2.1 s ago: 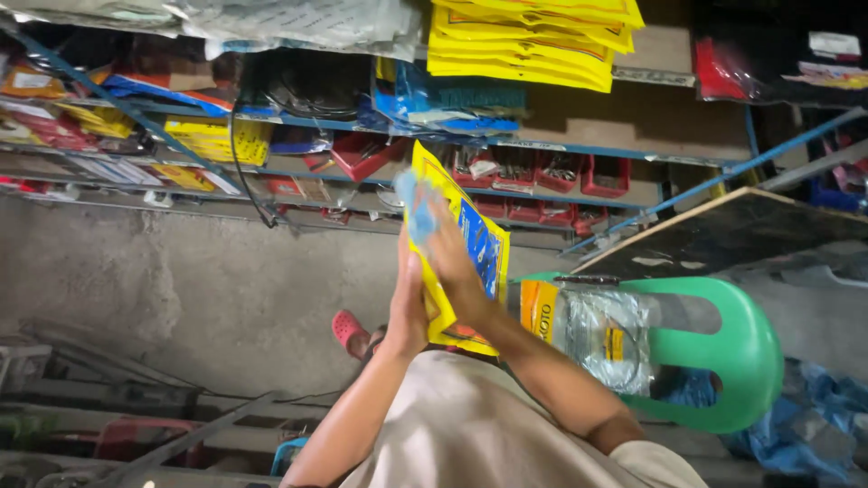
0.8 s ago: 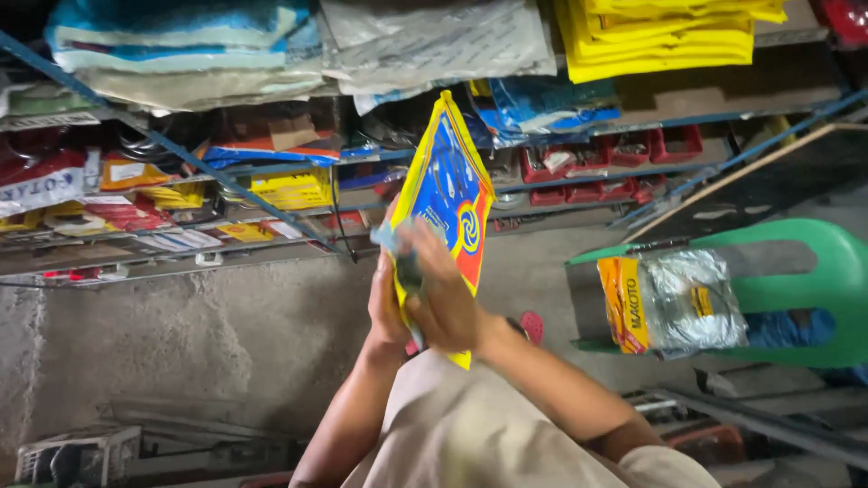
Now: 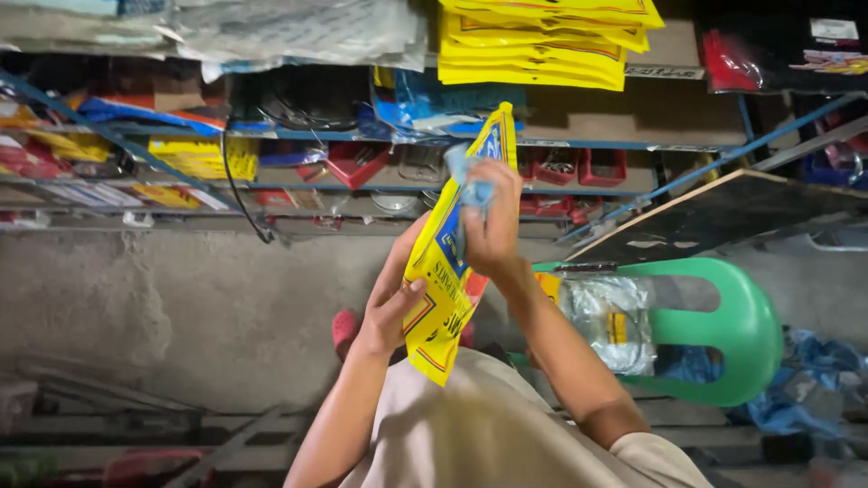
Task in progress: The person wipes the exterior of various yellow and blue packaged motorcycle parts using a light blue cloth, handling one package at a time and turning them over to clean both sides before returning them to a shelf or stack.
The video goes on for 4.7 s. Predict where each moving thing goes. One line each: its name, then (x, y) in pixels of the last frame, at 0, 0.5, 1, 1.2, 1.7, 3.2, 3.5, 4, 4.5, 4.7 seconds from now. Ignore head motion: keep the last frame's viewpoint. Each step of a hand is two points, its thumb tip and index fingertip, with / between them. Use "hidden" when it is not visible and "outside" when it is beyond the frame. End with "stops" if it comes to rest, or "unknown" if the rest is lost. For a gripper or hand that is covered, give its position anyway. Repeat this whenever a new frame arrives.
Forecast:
yellow and blue parts package: (453, 251) (459, 252) (312, 207) (291, 227) (266, 226) (364, 252) (279, 241) (264, 240) (354, 240) (414, 261)
light blue cloth: (469, 187) (443, 227) (259, 277) (262, 202) (285, 214) (353, 248) (287, 261) (240, 257) (340, 275) (415, 206)
left hand: (417, 279)/(420, 216) (394, 276)/(400, 227) (219, 238)/(274, 221) (203, 254)/(242, 207) (198, 243)/(245, 184) (278, 240)/(327, 202) (230, 254)/(277, 216) (220, 262)/(260, 242) (310, 238)/(336, 199) (399, 265)/(409, 220)
right hand: (465, 207)/(459, 173) (453, 239)/(442, 215) (269, 333)/(254, 267) (257, 243)/(264, 187) (271, 245)/(292, 189) (350, 276)/(361, 217) (276, 280)/(294, 215) (229, 288)/(250, 222) (334, 306)/(340, 241) (402, 244)/(412, 185)

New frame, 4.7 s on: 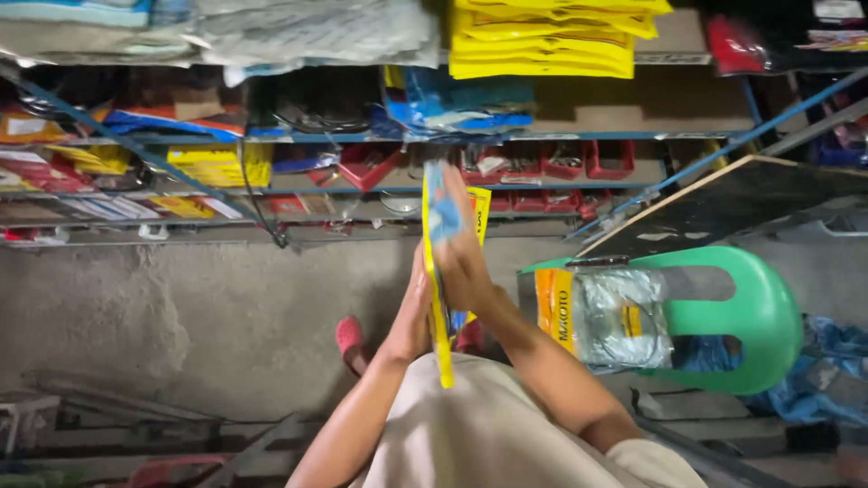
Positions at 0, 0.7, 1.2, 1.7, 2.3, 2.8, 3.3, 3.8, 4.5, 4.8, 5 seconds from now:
yellow and blue parts package: (441, 264) (451, 255) (325, 249) (260, 258) (339, 216) (464, 234) (482, 255) (382, 232) (258, 246) (287, 225) (340, 256)
light blue cloth: (441, 210) (449, 244) (355, 208) (265, 207) (344, 220) (464, 216) (457, 232) (330, 256) (318, 217) (262, 269) (371, 203)
left hand: (427, 268)/(434, 225) (384, 277)/(404, 225) (280, 280)/(300, 215) (199, 285)/(246, 220) (317, 264)/(302, 233) (422, 292)/(425, 233) (447, 297)/(433, 240) (319, 265)/(332, 248) (215, 284)/(253, 222) (242, 254)/(268, 200) (316, 281)/(337, 218)
right hand: (429, 248)/(437, 190) (439, 283)/(437, 269) (331, 241)/(366, 214) (251, 240)/(264, 178) (328, 247)/(348, 190) (462, 237)/(455, 187) (450, 270)/(453, 196) (342, 296)/(340, 233) (296, 246)/(295, 224) (259, 299)/(263, 245) (359, 226)/(366, 184)

